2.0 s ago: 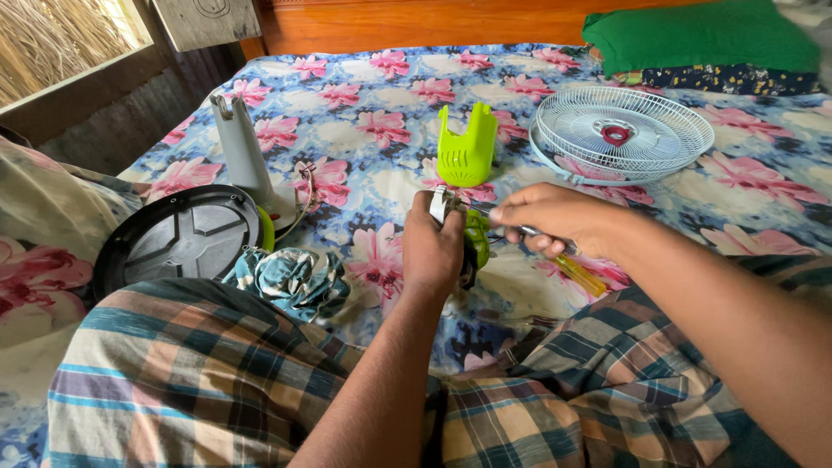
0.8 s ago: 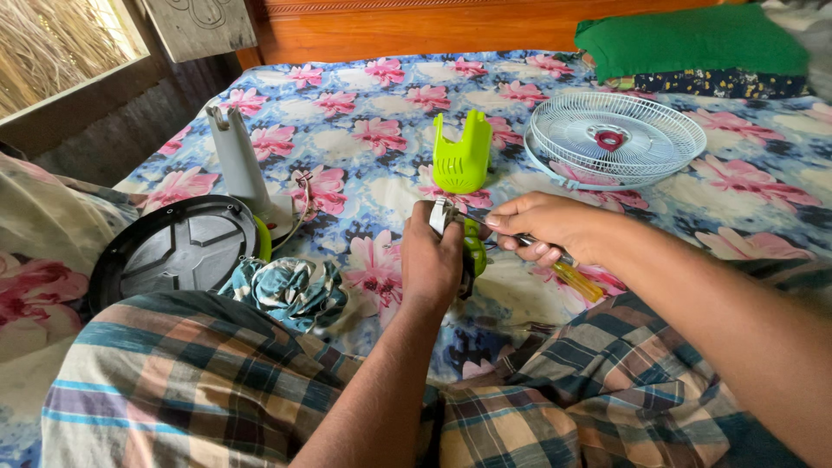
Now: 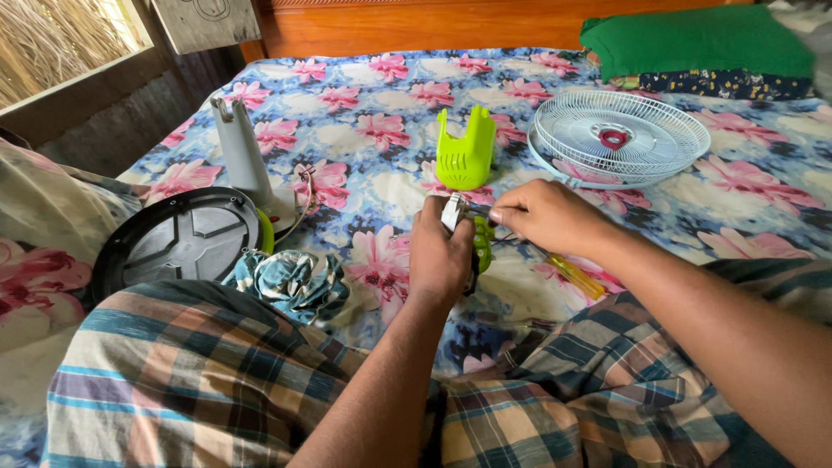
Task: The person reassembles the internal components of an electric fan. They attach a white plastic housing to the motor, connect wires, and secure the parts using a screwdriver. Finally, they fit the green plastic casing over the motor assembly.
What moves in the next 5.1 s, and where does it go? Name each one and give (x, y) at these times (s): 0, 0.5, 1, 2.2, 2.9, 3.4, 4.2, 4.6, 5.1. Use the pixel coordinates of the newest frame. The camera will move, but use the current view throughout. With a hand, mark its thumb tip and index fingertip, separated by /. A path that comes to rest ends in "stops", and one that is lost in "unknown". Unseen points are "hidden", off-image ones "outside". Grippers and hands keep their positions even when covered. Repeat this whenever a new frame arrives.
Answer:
fan motor assembly with green plate and white bracket: (473, 239) (473, 240) (473, 240) (471, 243) (486, 236) stops
slim silver screwdriver: (494, 218) (544, 238) (554, 290) stops
left hand: (467, 221)/(451, 206) (467, 223)/(442, 199) (464, 222)/(429, 200) (424, 222)/(412, 204) (493, 236)/(492, 229) (490, 251)/(485, 233) (479, 242)/(473, 223) (478, 241)/(469, 234) (481, 239)/(474, 230)
right hand: (493, 216)/(501, 225) (517, 227)/(525, 239) (498, 228)/(487, 214) (515, 180)/(499, 183) (515, 176)/(501, 180) (512, 177)/(500, 181) (541, 179)/(528, 195) (515, 240)/(512, 245) (495, 229)/(497, 234)

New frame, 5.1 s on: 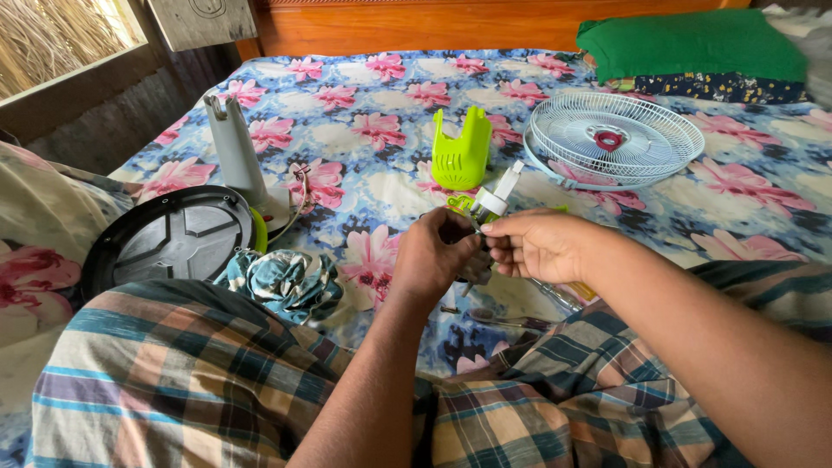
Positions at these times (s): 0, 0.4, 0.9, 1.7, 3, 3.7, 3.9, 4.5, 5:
fan motor assembly with green plate and white bracket: (478, 231) (476, 232) (464, 231) (450, 232) (462, 244) (465, 244) (465, 244) (463, 235) (462, 235)
left hand: (475, 238)/(468, 229) (473, 241)/(471, 224) (443, 225)/(445, 211) (429, 223)/(412, 211) (450, 229)/(439, 213) (449, 219)/(439, 215) stops
right hand: (489, 229)/(491, 234) (485, 230)/(488, 233) (545, 196)/(544, 197) (490, 261)/(487, 254) (455, 213)/(452, 214) (453, 213)/(446, 219) (456, 219)/(444, 220) (498, 250)/(492, 248) (501, 246)/(500, 244)

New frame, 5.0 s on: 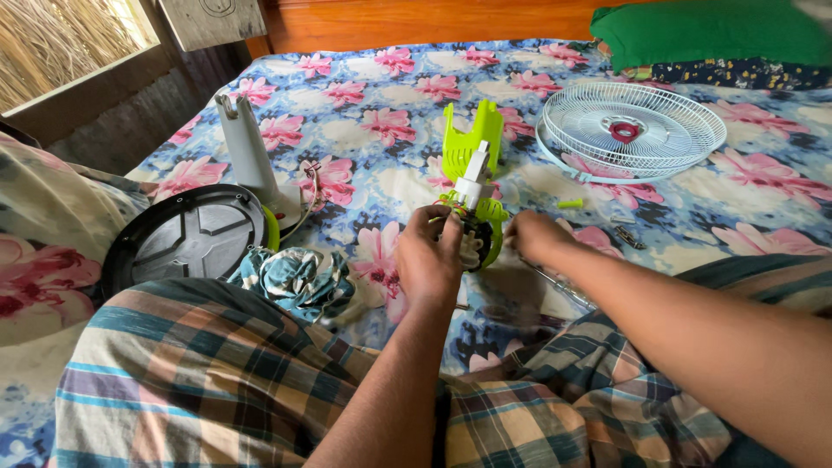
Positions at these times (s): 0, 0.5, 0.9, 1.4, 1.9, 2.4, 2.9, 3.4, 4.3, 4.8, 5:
right hand: (513, 240)/(512, 238) (504, 175)/(496, 174) (482, 192)/(476, 186) (477, 186)/(476, 180) (474, 210)/(469, 204) (475, 215)/(468, 203) (471, 214)/(471, 210) (471, 205)/(473, 213) (465, 210)/(473, 215) (477, 213)/(469, 213) (474, 215)/(470, 218)

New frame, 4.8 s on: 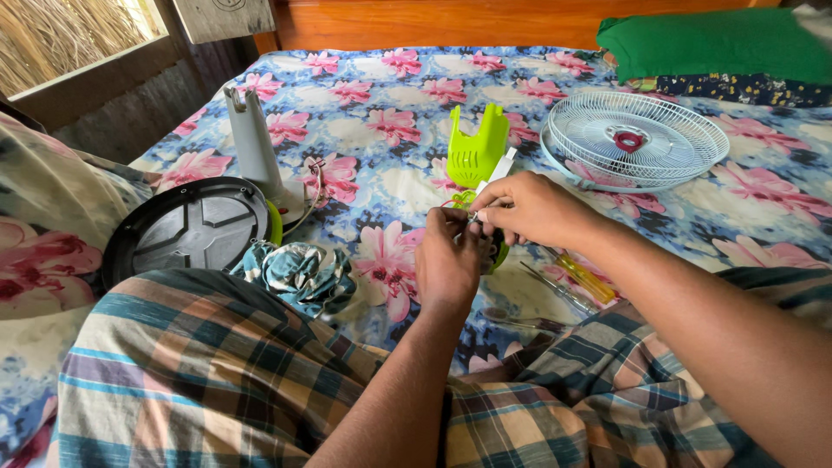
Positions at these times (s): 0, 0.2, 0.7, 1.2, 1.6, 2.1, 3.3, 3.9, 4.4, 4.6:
fan motor assembly with green plate and white bracket: (489, 243) (488, 245) (488, 245) (491, 246) (493, 245) (495, 247) (494, 247) (486, 229) (472, 231) (470, 230)
slim silver screwdriver: (559, 286) (559, 286) (559, 286) (559, 286) (559, 286) (559, 286) (559, 286) (565, 294) (590, 193) (548, 170)
left hand: (474, 224)/(458, 219) (474, 227)/(457, 221) (474, 227)/(457, 223) (483, 224)/(461, 224) (482, 225)/(465, 224) (488, 231)/(471, 227) (492, 233)/(474, 229) (473, 222)/(459, 220) (451, 219)/(442, 207) (451, 214)/(442, 202)
right hand: (484, 215)/(475, 214) (481, 217)/(477, 219) (481, 214)/(474, 217) (483, 217)/(478, 217) (479, 219)/(481, 220) (477, 216)/(497, 222) (487, 213)/(502, 232) (548, 295)/(558, 286) (571, 172)/(557, 175) (556, 187)/(541, 170)

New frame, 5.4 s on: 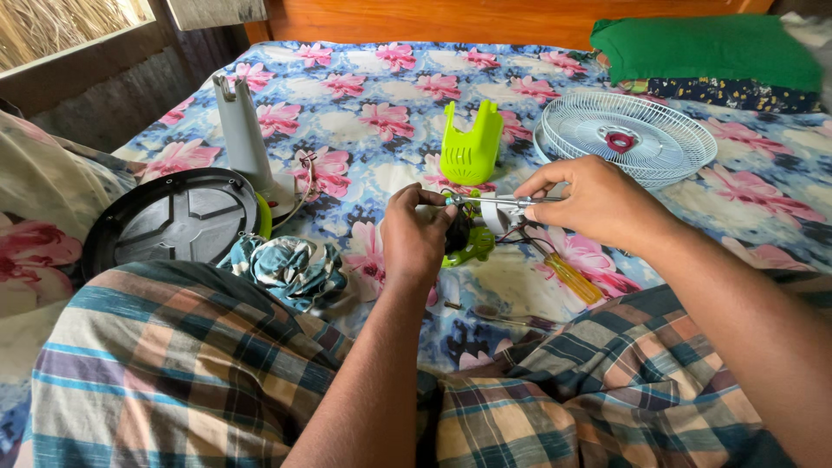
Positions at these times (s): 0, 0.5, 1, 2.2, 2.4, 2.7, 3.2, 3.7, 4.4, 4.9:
slim silver screwdriver: (515, 200) (510, 200) (516, 205) (519, 221) (520, 212) (522, 219) (517, 224) (528, 235) (519, 227) (519, 230)
left hand: (452, 209)/(437, 204) (456, 213)/(440, 207) (458, 217)/(444, 208) (464, 215)/(428, 175) (462, 214)/(425, 173) (462, 216)/(451, 208) (459, 218)/(451, 207) (462, 222)/(455, 209) (467, 224)/(459, 208) (468, 227)/(460, 209)
right hand: (532, 214)/(520, 199) (523, 193)/(519, 185) (534, 214)/(535, 202) (528, 220)/(531, 232) (527, 229)/(526, 216) (527, 230)/(526, 227) (523, 226)/(518, 232) (523, 224)/(521, 237) (520, 234)/(520, 230) (518, 237)/(515, 239)

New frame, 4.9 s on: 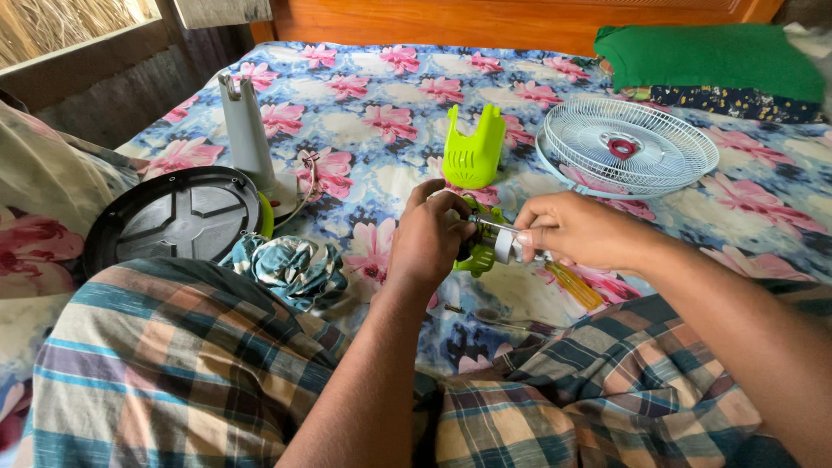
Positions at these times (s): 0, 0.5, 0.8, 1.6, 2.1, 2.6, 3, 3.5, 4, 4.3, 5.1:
fan motor assembly with green plate and white bracket: (476, 241) (475, 241) (478, 239) (480, 237) (481, 237) (466, 209) (459, 166) (431, 177) (442, 182) (468, 200) (484, 209)
slim silver screwdriver: (521, 233) (531, 244) (515, 229) (574, 213) (570, 299) stops
left hand: (470, 230)/(463, 211) (471, 230)/(465, 212) (471, 226)/(464, 208) (472, 224)/(464, 206) (472, 226)/(460, 193) (425, 183)/(396, 164) (399, 174)/(425, 186) (358, 170)/(436, 158) (371, 174)/(442, 164) (414, 171)/(471, 175) (436, 176)/(476, 188)
right hand: (520, 240)/(517, 242) (514, 231)/(515, 251) (511, 236)/(521, 233) (542, 202)/(542, 212) (513, 210)/(507, 234) (500, 215)/(499, 227) (521, 185)/(480, 207) (505, 191)/(466, 233) (520, 175)/(509, 188) (549, 149)/(523, 148) (534, 183)/(526, 189)

